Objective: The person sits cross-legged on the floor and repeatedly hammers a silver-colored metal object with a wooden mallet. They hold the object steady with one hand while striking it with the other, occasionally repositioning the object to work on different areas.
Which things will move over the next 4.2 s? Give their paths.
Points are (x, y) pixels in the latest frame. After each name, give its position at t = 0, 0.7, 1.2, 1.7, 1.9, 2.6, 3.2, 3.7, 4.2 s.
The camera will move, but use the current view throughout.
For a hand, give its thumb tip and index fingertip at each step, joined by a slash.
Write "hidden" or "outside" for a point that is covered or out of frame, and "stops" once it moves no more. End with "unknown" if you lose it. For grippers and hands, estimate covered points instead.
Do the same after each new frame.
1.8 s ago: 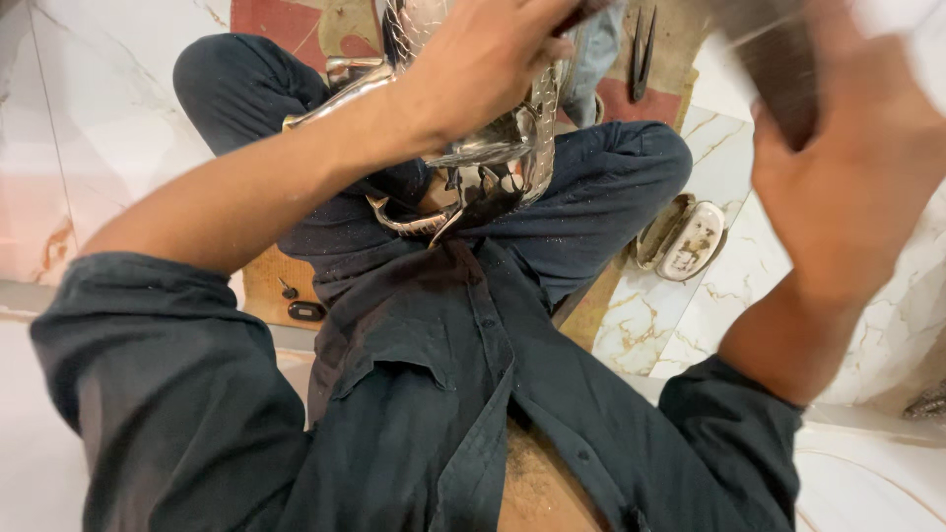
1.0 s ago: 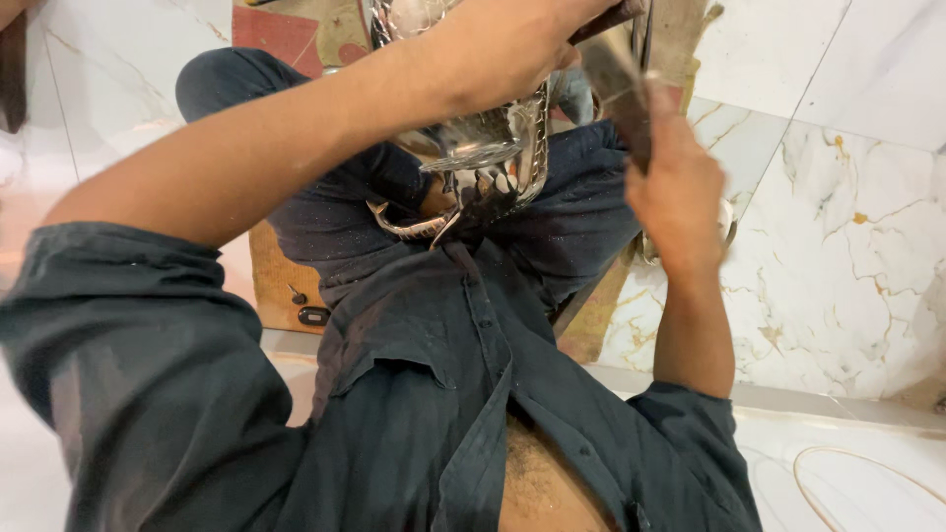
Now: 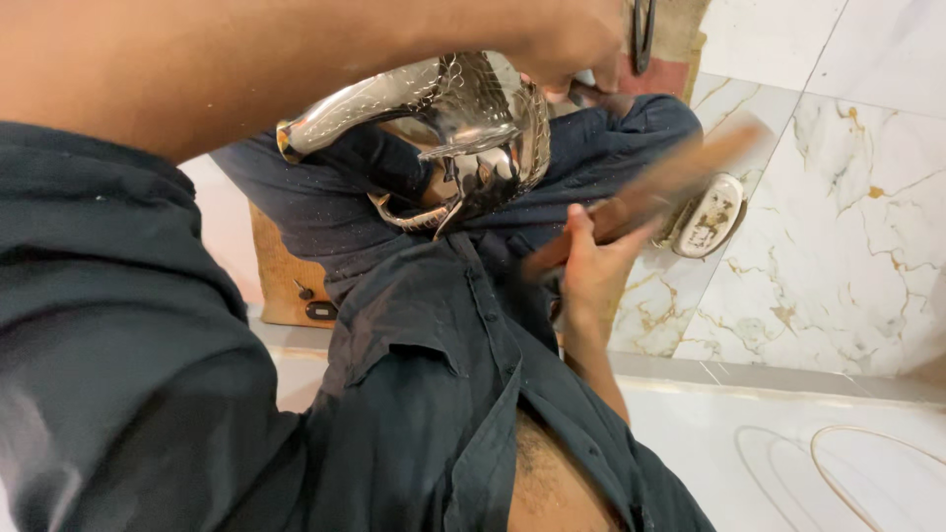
wooden mallet stick: (647, 199) (630, 169) (822, 74) (684, 81) (653, 104) (605, 117) (687, 106) (687, 183) (711, 190)
metal chisel: (591, 96) (598, 69) (545, 19) hidden hidden hidden hidden (587, 99) (574, 120)
left hand: (558, 103)/(590, 104) (567, 81)/(600, 68) (533, 46)/(542, 16) (490, 65)/(483, 45) (489, 77)/(499, 62) (478, 115)/(463, 64) unknown
right hand: (571, 213)/(650, 198) (589, 191)/(686, 155) (741, 131)/(833, 32) (753, 133)/(672, 77) (683, 130)/(597, 69) (628, 118)/(531, 84) (728, 141)/(739, 68) (626, 203)/(710, 174) (659, 205)/(738, 181)

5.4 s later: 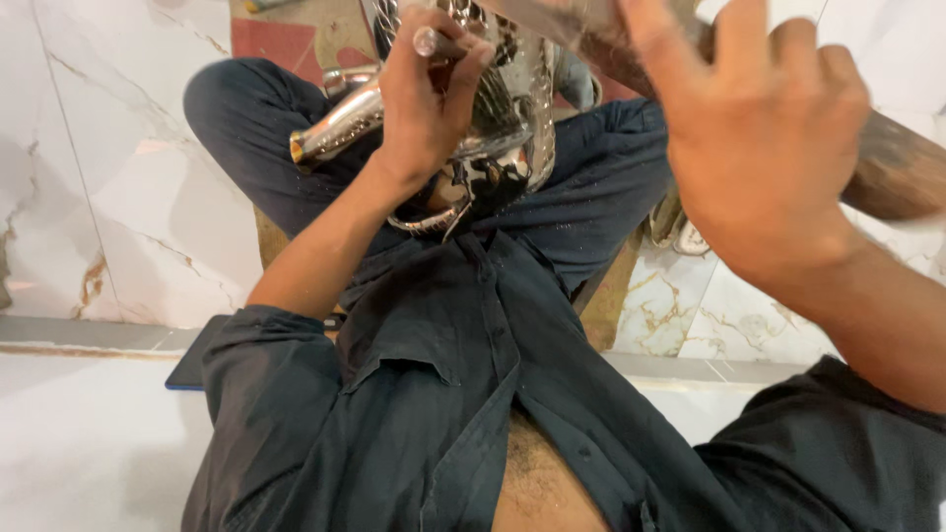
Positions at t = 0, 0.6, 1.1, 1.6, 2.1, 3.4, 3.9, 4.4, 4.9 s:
wooden mallet stick: (695, 66) (570, 59) (709, 61) (612, 119) (714, 130) outside outside outside outside
metal chisel: (440, 46) (482, 29) (517, 14) (568, 4) (576, 13) hidden outside outside outside
left hand: (483, 51)/(464, 42) (467, 76)/(475, 68) (512, 41)/(518, 10) (532, 31)/outside (544, 35)/(602, 7) (480, 13)/outside outside outside outside
right hand: (726, 60)/outside (703, 68)/(598, 30) (744, 98)/outside (583, 172)/(638, 95) (632, 149)/(737, 111) outside outside outside (760, 70)/outside

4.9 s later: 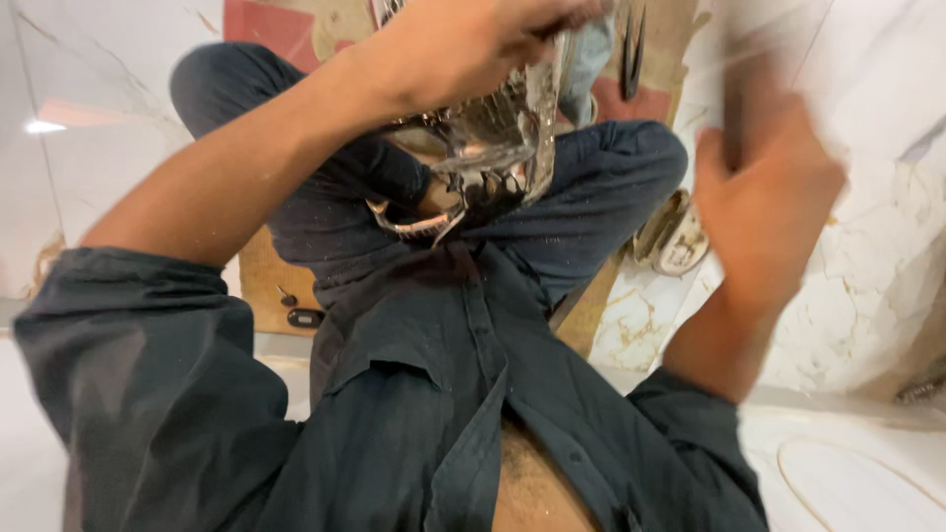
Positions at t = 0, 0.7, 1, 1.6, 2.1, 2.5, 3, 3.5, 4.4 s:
wooden mallet stick: (751, 89) (609, 167) (646, 185) (724, 95) (669, 100) (625, 66) (578, 38) (771, 71) (581, 162)
metal chisel: (562, 24) (573, 83) (571, 100) (505, 41) (470, 54) (449, 42) (444, 38) (497, 30) (578, 40)
left hand: (539, 52)/(569, 15) (546, 100)/(590, 93) (545, 111)/(580, 98) (522, 63)/(513, 41) (493, 69)/(473, 50) (482, 47)/(452, 34) (485, 40)/(458, 18) (522, 43)/(509, 30) (544, 76)/(574, 61)
right hand: (715, 144)/(806, 67) (575, 204)/(650, 162) (598, 201)/(689, 185) (723, 134)/(767, 64) (739, 146)/(677, 83) (696, 107)/(673, 50) (710, 124)/(690, 62) (741, 125)/(755, 53) (556, 202)/(622, 154)

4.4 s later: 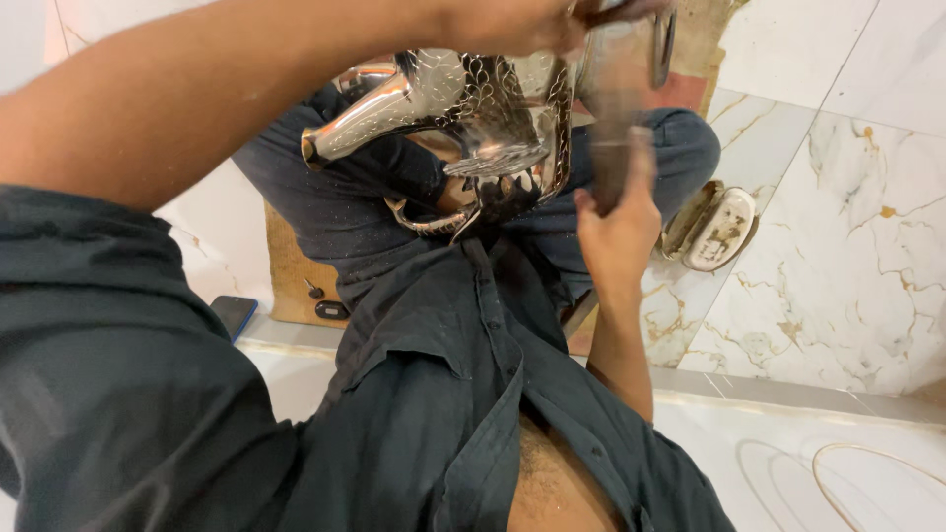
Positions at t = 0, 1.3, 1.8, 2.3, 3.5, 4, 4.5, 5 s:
wooden mallet stick: (612, 148) (783, 40) (863, 10) (801, 58) (618, 131) (682, 164) (717, 143) (691, 175)
metal chisel: (609, 15) hidden outside outside (564, 10) (584, 73) (530, 68) hidden
left hand: (571, 56)/(605, 38) (512, 21)/(502, 16) (528, 1)/outside (575, 23)/outside (585, 28)/(578, 11) (559, 101)/(568, 82) (536, 85)/(534, 70) (501, 102)/(513, 91)
right hand: (584, 191)/(657, 138) (787, 95)/(838, 0) (792, 40)/(828, 19) (752, 97)/(909, 5) (611, 176)/(676, 116) (631, 200)/(745, 156) (694, 170)/(727, 111) (712, 180)/(665, 137)

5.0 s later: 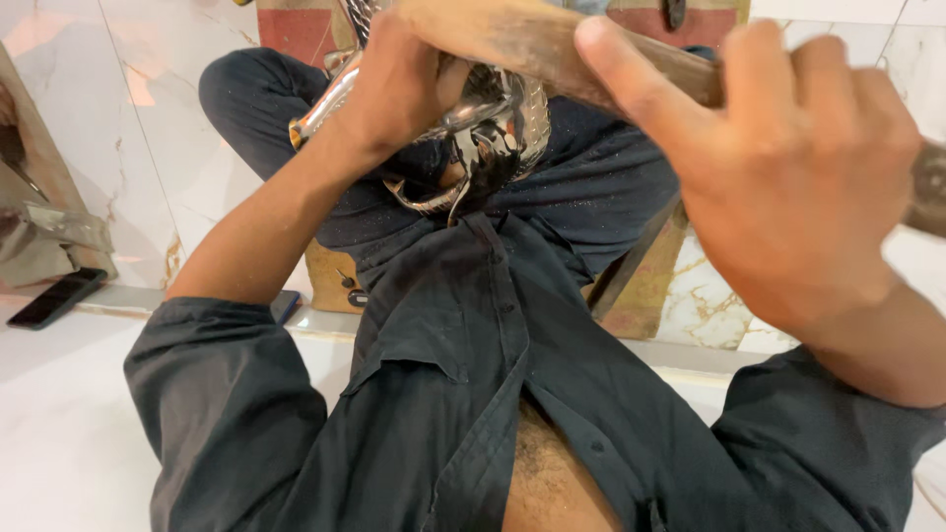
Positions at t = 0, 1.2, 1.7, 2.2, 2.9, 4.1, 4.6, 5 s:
wooden mallet stick: (673, 86) (718, 118) (835, 78) (644, 66) (668, 107) (715, 84) (767, 82) (676, 138)
metal chisel: hidden (578, 17) hidden hidden (566, 29) hidden hidden (562, 37)
left hand: (468, 50)/(479, 33) (559, 41)/(592, 16) (523, 33)/(512, 17) (502, 31)/(490, 15) (549, 62)/(584, 28) unknown
right hand: (711, 92)/(620, 34) (654, 166)/(741, 87) (737, 119)/(916, 16) (648, 131)/(664, 25) (643, 150)/(714, 91) (679, 120)/(756, 36) (726, 131)/(711, 36) (639, 160)/(741, 122)

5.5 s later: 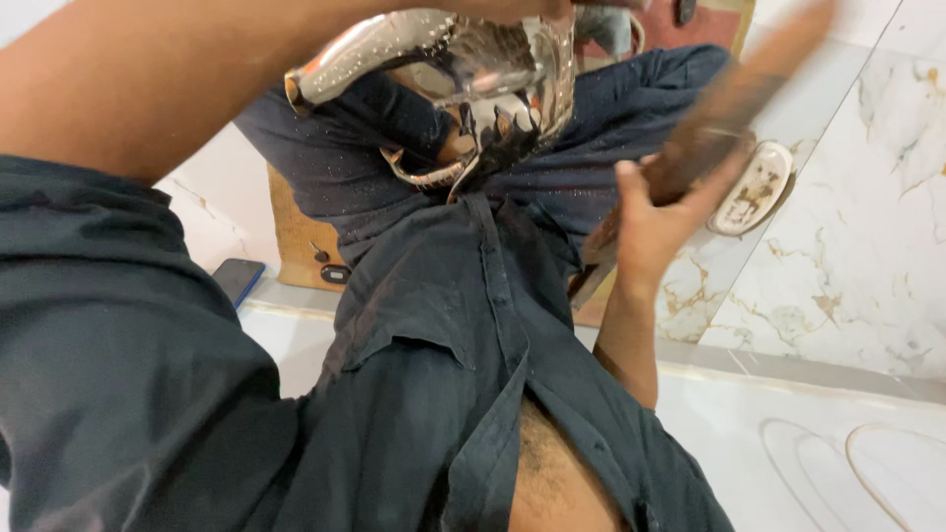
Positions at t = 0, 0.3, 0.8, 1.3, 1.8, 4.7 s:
wooden mallet stick: (702, 145) (737, 121) (742, 35) (723, 44) (703, 156) (698, 52)
metal chisel: (597, 0) outside (598, 7) (597, 20) (597, 32) hidden
left hand: (574, 39)/(580, 31) (558, 21)/(564, 10) outside (523, 6)/outside (592, 39)/(627, 36) unknown
right hand: (631, 168)/(745, 143) (659, 134)/(766, 75) (789, 92)/outside (753, 83)/outside (621, 157)/(725, 125) (668, 112)/(751, 7)

